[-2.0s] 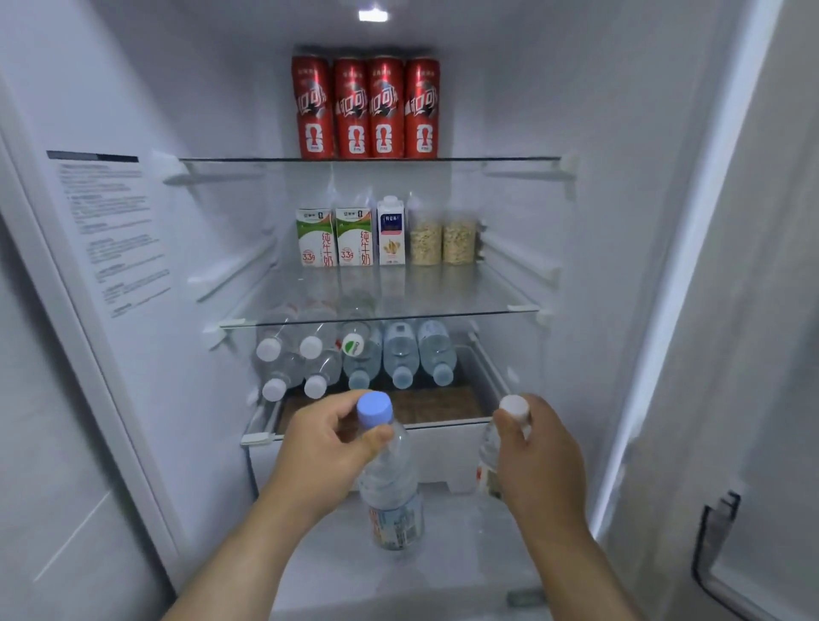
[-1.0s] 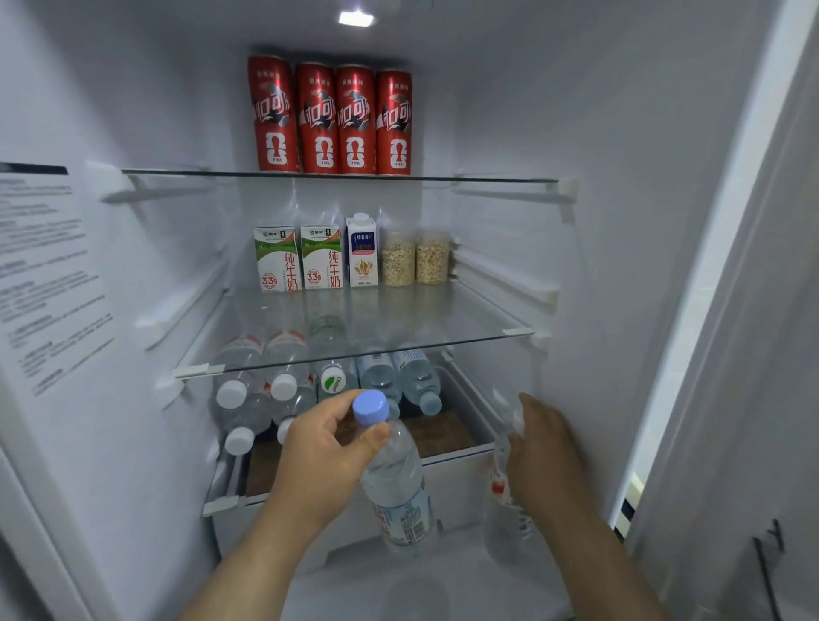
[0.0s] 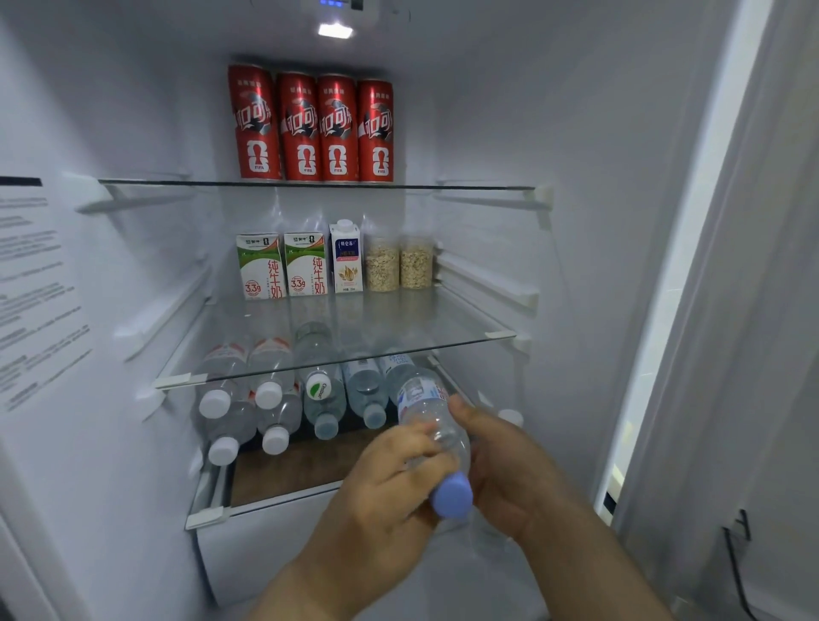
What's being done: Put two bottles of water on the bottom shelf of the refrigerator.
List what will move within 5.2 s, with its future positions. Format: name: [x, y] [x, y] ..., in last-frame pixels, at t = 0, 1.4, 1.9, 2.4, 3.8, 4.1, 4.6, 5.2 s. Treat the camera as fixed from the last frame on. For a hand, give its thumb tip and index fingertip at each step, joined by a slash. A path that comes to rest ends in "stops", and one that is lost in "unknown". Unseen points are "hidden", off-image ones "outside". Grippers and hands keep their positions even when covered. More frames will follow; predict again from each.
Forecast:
blue-capped water bottle: [433, 433] [446, 390] [448, 395] [449, 387] [443, 374] stops
white-capped water bottle with red label: [502, 484] [502, 484] [502, 484] [502, 484] [493, 485] [495, 493] [471, 502] [427, 488]
left hand: [451, 480]/[453, 453] [373, 465]/[369, 454] [374, 470]/[364, 465] [377, 473]/[364, 472] [372, 468]/[366, 471] [393, 481]/[391, 479] [422, 524]/[408, 484] [409, 514]/[398, 470]
right hand: [445, 399]/[412, 422] [434, 398]/[440, 376] [449, 455]/[457, 430] [440, 430]/[471, 398] [497, 441]/[509, 424] [486, 436]/[508, 418] [483, 439]/[484, 424] [462, 455]/[467, 446]

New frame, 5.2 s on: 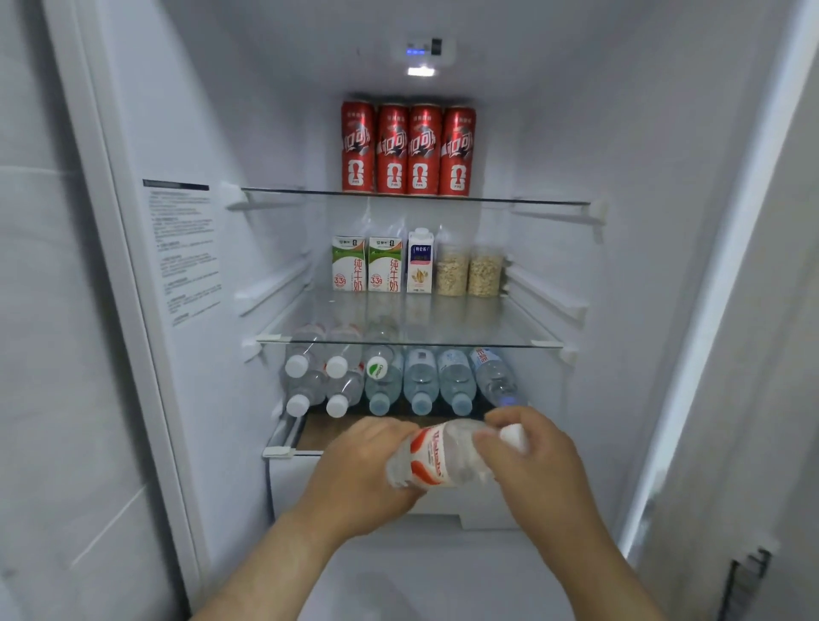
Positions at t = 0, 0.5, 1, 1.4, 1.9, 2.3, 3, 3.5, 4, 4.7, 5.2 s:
white-capped water bottle with red label: [442, 457] [438, 433] [446, 388] [425, 363] [413, 356] stops
left hand: [427, 480]/[424, 442] [424, 451]/[426, 403] [386, 448]/[376, 442] [388, 454]/[380, 442] [388, 452]/[379, 442] [389, 453]/[379, 443] [389, 451]/[380, 442] [373, 446]/[369, 419] [358, 499]/[348, 440] outside/[352, 558] outside
right hand: [476, 435]/[480, 427] [447, 449]/[453, 417] [455, 408]/[477, 386] [423, 366]/[433, 358] [401, 378]/[419, 338] [414, 369]/[420, 343] [429, 373]/[434, 351] [468, 455]/[472, 423] [456, 496]/[457, 453] outside/[514, 590] outside

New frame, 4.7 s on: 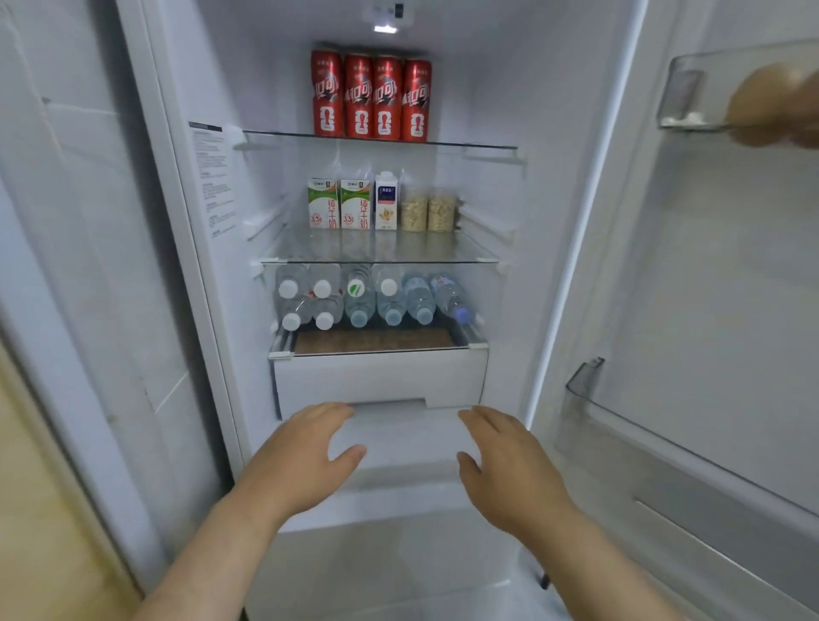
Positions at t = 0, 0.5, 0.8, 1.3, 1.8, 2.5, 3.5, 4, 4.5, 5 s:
left hand: [365, 436]/[356, 393] [523, 537]/[504, 468] outside/[652, 557] outside unknown
right hand: [460, 444]/[461, 398] [631, 601]/[619, 547] outside unknown

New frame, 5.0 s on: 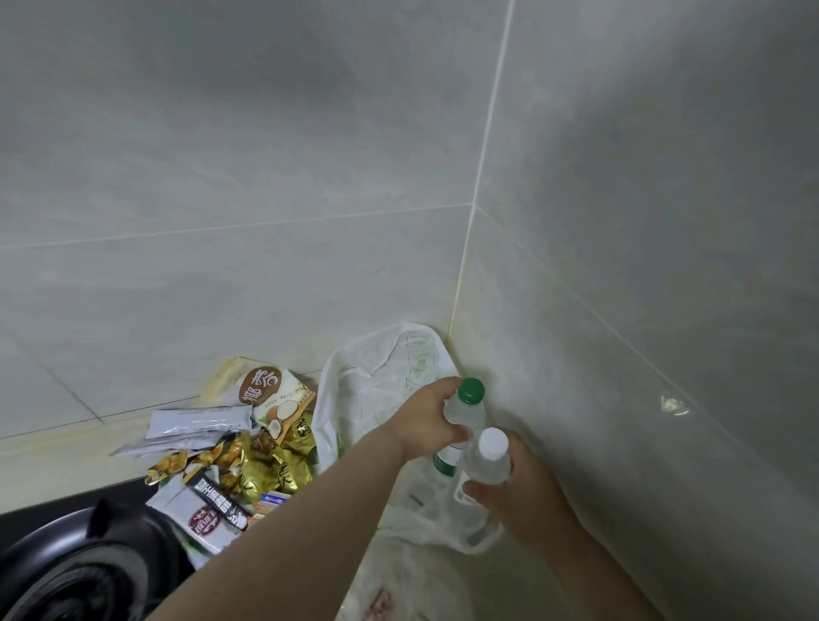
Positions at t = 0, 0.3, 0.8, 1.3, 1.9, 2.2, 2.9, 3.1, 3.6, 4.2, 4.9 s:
green-capped water bottle: [457, 433] [445, 438] [307, 470] outside hidden hidden hidden hidden hidden hidden hidden
white-capped water bottle with white label: [479, 487] [493, 479] [436, 478] outside hidden hidden hidden hidden hidden hidden hidden
left hand: [471, 436]/[476, 400] [468, 434]/[467, 408] [323, 447]/[305, 408] outside unknown
right hand: [470, 495]/[476, 449] [481, 482]/[497, 443] [421, 468]/[429, 410] outside unknown

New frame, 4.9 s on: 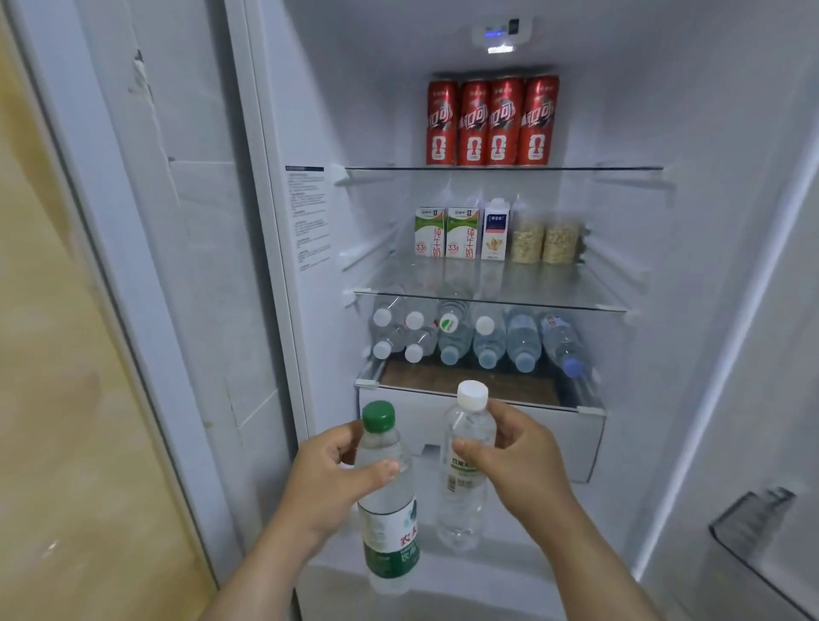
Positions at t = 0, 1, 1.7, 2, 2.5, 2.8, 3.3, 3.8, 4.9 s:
green-capped water bottle: [386, 503] [371, 442] [397, 440] [446, 447] [514, 449] [523, 430] [532, 413] [546, 355] [527, 313]
white-capped water bottle with white label: [466, 469] [412, 421] stops
left hand: [402, 471]/[399, 431] [375, 412]/[379, 389] [415, 430]/[412, 387] [471, 449]/[475, 400] [538, 490]/[529, 393] [508, 471]/[519, 402] [514, 424]/[541, 379] [399, 374]/[404, 366] [378, 417]/[404, 391]
right hand: [453, 444]/[472, 394] [398, 404]/[412, 375] [453, 396]/[455, 375] [456, 406]/[461, 366] [542, 405]/[549, 410] [581, 401]/[585, 384] [518, 442]/[541, 399] [532, 389]/[555, 366] [513, 326]/[526, 309]

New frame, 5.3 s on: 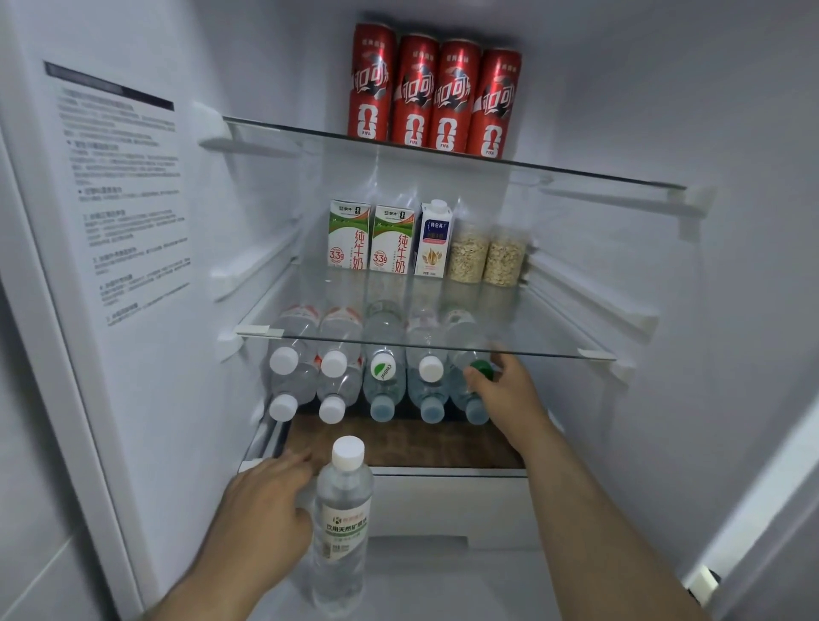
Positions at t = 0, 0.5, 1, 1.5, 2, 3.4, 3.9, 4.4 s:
white-capped water bottle with white label: [342, 529] [342, 529] [345, 509] [391, 539] [484, 599] [533, 389] [513, 376] [507, 362]
left hand: [283, 522]/[328, 466] [286, 529]/[327, 476] [371, 530]/[352, 479] [396, 584]/[381, 511] [453, 618]/[458, 531] [392, 481]/[387, 485] [392, 490]/[393, 483] [394, 490]/[395, 477]
right hand: [465, 367]/[472, 343] [459, 369]/[473, 338] [366, 450]/[370, 410] [416, 505]/[418, 478] outside/[511, 564] [516, 399]/[537, 406] [497, 391]/[529, 370] [494, 361]/[504, 350]

